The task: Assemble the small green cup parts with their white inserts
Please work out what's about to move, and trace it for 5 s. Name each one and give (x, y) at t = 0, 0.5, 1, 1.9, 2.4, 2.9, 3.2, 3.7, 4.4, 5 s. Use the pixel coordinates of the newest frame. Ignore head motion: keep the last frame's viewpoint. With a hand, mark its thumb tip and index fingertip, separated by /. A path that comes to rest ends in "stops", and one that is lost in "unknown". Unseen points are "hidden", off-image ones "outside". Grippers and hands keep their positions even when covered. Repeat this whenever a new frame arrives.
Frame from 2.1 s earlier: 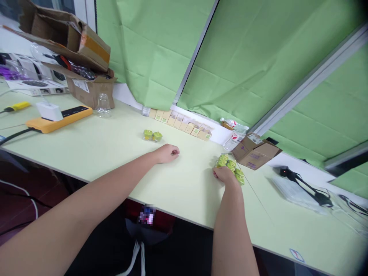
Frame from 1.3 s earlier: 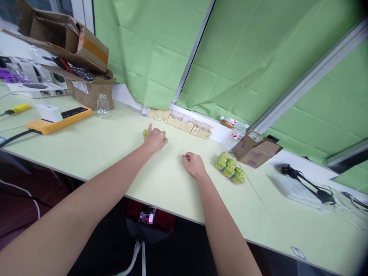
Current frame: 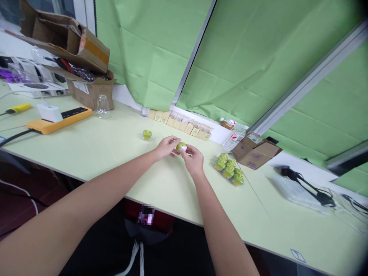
green cup top: (180, 146) hidden hidden hidden (174, 145) (172, 143) (171, 144) (169, 144) (172, 146) (180, 147)
white insert: (183, 149) (182, 151) (182, 150) (183, 147) (188, 147) (194, 148) (187, 151) (179, 153) (177, 156) (177, 156)
left hand: (182, 141)/(181, 143) (181, 150)/(184, 146) (179, 149)/(185, 150) (184, 143)/(184, 145) (177, 138)/(177, 142) (175, 135)/(173, 143) (174, 136)/(172, 143) (172, 134)/(171, 143) (175, 136)/(172, 144) (179, 144)/(178, 145)
right hand: (180, 150)/(182, 146) (179, 154)/(179, 149) (180, 154)/(178, 146) (181, 149)/(184, 146) (184, 148)/(189, 145) (190, 149)/(195, 142) (184, 152)/(187, 148) (177, 155)/(179, 151) (178, 152)/(178, 147) (182, 149)/(179, 146)

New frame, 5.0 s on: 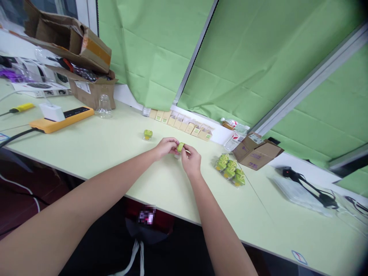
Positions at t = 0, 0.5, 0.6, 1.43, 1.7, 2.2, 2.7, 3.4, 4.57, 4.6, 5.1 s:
green cup top: (181, 146) (184, 147) (184, 148) (184, 148) (183, 148) (180, 149) (170, 143) (170, 144) (177, 148) (178, 148) (182, 148)
left hand: (180, 144)/(179, 145) (183, 147)/(183, 144) (182, 148)/(183, 145) (183, 150)/(185, 147) (184, 148)/(186, 145) (183, 141)/(183, 143) (174, 138)/(174, 141) (174, 138)/(174, 142) (180, 144)/(184, 144) (180, 144)/(184, 145) (184, 147)/(188, 145)
right hand: (183, 149)/(180, 146) (185, 147)/(183, 145) (184, 148)/(182, 146) (184, 149)/(184, 147) (184, 149)/(184, 149) (185, 149)/(185, 149) (189, 150)/(187, 147) (194, 147)/(191, 149) (181, 150)/(179, 150) (181, 150)/(179, 150) (185, 150)/(182, 149)

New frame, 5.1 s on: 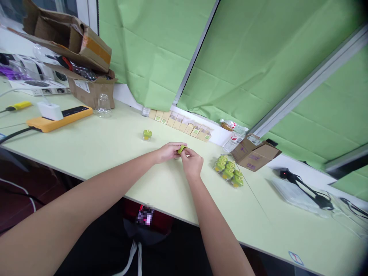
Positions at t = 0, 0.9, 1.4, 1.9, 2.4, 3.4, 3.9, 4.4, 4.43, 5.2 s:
green cup top: (181, 149) (185, 148) (183, 147) (184, 149) (182, 150) (183, 151) (185, 149) (186, 150) (186, 150) (178, 141)
left hand: (183, 147)/(187, 146) (188, 150)/(189, 150) (188, 151)/(187, 148) (185, 148)/(186, 146) (184, 151)/(184, 146) (180, 151)/(183, 149) (179, 149)/(182, 149) (180, 146)/(182, 145) (181, 147)/(182, 145) (178, 139)/(176, 142)

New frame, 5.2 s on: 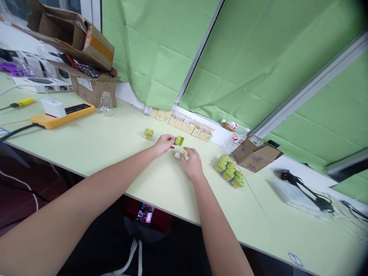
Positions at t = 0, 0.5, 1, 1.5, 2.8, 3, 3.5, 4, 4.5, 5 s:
white insert: (177, 155) (177, 154) (187, 147) stops
right hand: (183, 152)/(182, 148) (178, 158)/(178, 151) (184, 149)/(188, 145) (185, 149)/(189, 145) (186, 146)/(188, 146) (186, 147)/(187, 146) (186, 147)/(188, 145) (187, 146)/(188, 144) (185, 147)/(187, 143) (181, 149)/(187, 142)

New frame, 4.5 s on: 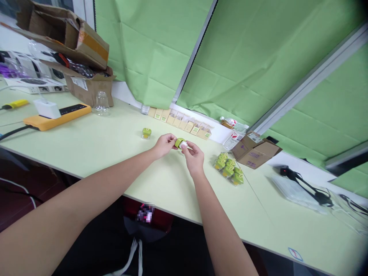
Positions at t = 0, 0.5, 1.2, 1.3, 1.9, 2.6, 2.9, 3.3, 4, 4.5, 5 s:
green cup top: (179, 143) (179, 143) (179, 143) (178, 143) (179, 143) (179, 143) (179, 142) (180, 144) (181, 145) (183, 146) (183, 149)

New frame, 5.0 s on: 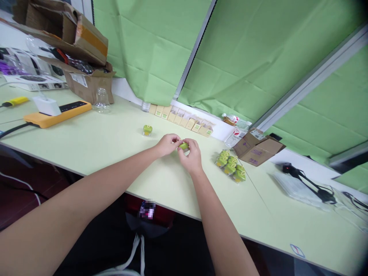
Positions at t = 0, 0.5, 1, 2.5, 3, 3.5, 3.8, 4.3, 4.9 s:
green cup top: (184, 146) (181, 151) (182, 150) (189, 146) (191, 147) (190, 145) (200, 144) (192, 145) (184, 148)
white insert: hidden hidden hidden (185, 149) (187, 149) (186, 147) (196, 144) (189, 148) hidden
left hand: (183, 142)/(182, 144) (182, 145)/(183, 148) (189, 145)/(187, 146) (185, 154)/(186, 145) (186, 154)/(187, 145) (185, 152)/(186, 146) (181, 147)/(181, 142) (181, 155)/(182, 143) (184, 162)/(179, 153)
right hand: (181, 147)/(183, 141) (184, 144)/(183, 144) (187, 142)/(186, 143) (192, 142)/(191, 144) (193, 143)/(192, 145) (194, 142)/(193, 144) (204, 142)/(204, 145) (195, 141)/(195, 144) (189, 141)/(188, 144)

